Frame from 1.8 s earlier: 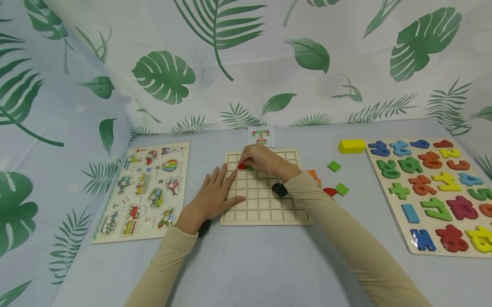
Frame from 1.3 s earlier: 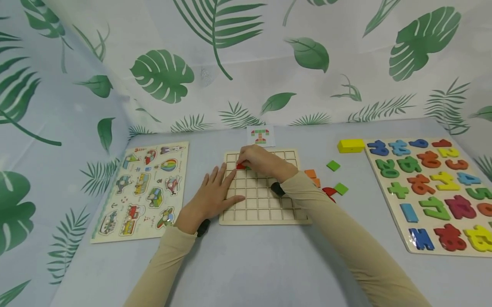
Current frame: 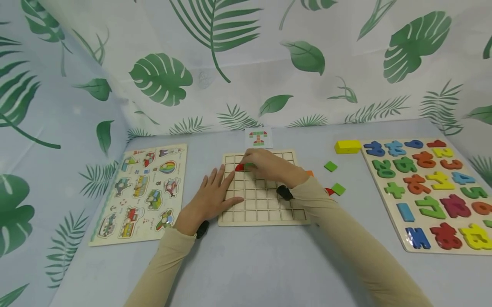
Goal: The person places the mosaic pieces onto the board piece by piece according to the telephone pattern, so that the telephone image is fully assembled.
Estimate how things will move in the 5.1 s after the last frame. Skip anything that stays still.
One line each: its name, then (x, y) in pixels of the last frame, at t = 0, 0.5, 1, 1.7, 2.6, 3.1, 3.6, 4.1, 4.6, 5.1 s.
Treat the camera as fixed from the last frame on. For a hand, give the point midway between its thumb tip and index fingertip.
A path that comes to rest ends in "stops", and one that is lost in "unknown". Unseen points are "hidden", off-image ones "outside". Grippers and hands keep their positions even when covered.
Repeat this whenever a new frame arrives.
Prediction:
green square tile: (331, 166) (331, 166) (331, 166) (330, 165) (329, 165) (304, 154) (282, 165) (282, 173) stops
right hand: (253, 168) (318, 163) (337, 169) (338, 167) (336, 166) (312, 156) (289, 163) (288, 170) stops

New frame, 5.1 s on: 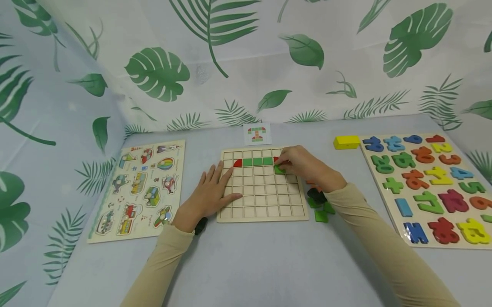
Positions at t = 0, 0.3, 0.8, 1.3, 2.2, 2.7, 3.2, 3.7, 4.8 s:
green square tile: (337, 185) (337, 185) (337, 185) (337, 185) (337, 185) (337, 185) (338, 185) (335, 178) (239, 169)
right hand: (285, 168) (286, 168) (288, 169) (313, 167) (342, 187) (343, 187) (343, 187) (340, 179) (245, 168)

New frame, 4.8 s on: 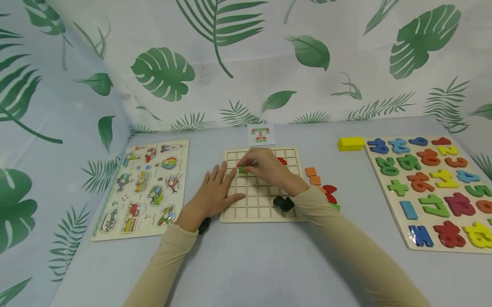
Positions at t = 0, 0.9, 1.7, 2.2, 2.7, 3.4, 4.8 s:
right hand: (248, 168) (247, 170) (247, 171) (265, 172) (322, 171) (321, 171) (319, 174)

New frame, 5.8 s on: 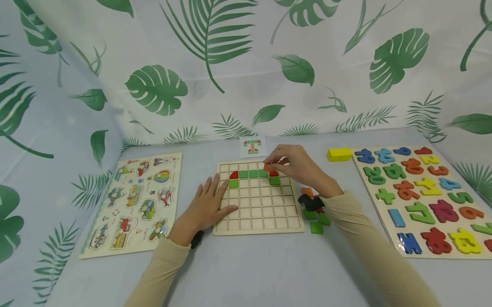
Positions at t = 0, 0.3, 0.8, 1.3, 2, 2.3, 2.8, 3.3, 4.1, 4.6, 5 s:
orange square tile: (270, 167) (255, 172) (254, 179) stops
right hand: (275, 167) (261, 171) (260, 177) (259, 181) (259, 182) (260, 182) (262, 184) (295, 180) (311, 191) stops

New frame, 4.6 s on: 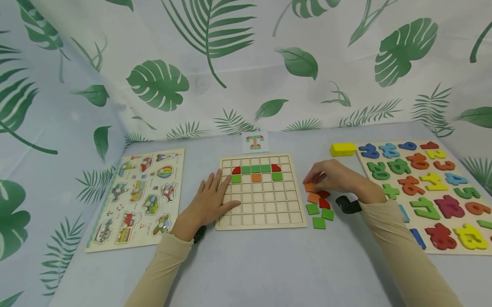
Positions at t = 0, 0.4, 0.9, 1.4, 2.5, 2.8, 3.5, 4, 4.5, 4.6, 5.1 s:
orange square tile: (310, 187) (311, 187) (312, 184) (298, 176) (257, 180) (257, 183) stops
right hand: (315, 187) (315, 188) (317, 186) (304, 177) (263, 180) (262, 183) (262, 185) (261, 185) (261, 186) (262, 187) (272, 187)

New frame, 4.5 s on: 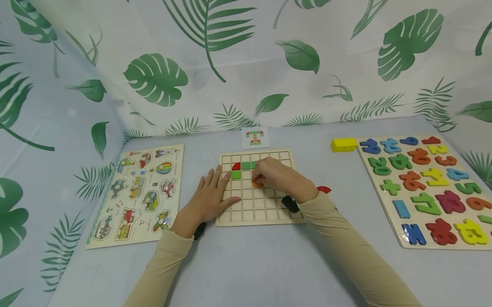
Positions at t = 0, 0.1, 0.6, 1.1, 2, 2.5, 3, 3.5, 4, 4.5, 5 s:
orange square tile: (314, 194) (314, 194) (314, 194) (314, 194) (314, 193) (315, 192) (314, 191) (308, 182) (271, 175) (258, 189) (258, 191)
right hand: (262, 183) (262, 183) (272, 183) (309, 186) (316, 195) (318, 195) (318, 192) (313, 184) (278, 177) (266, 188) (264, 191)

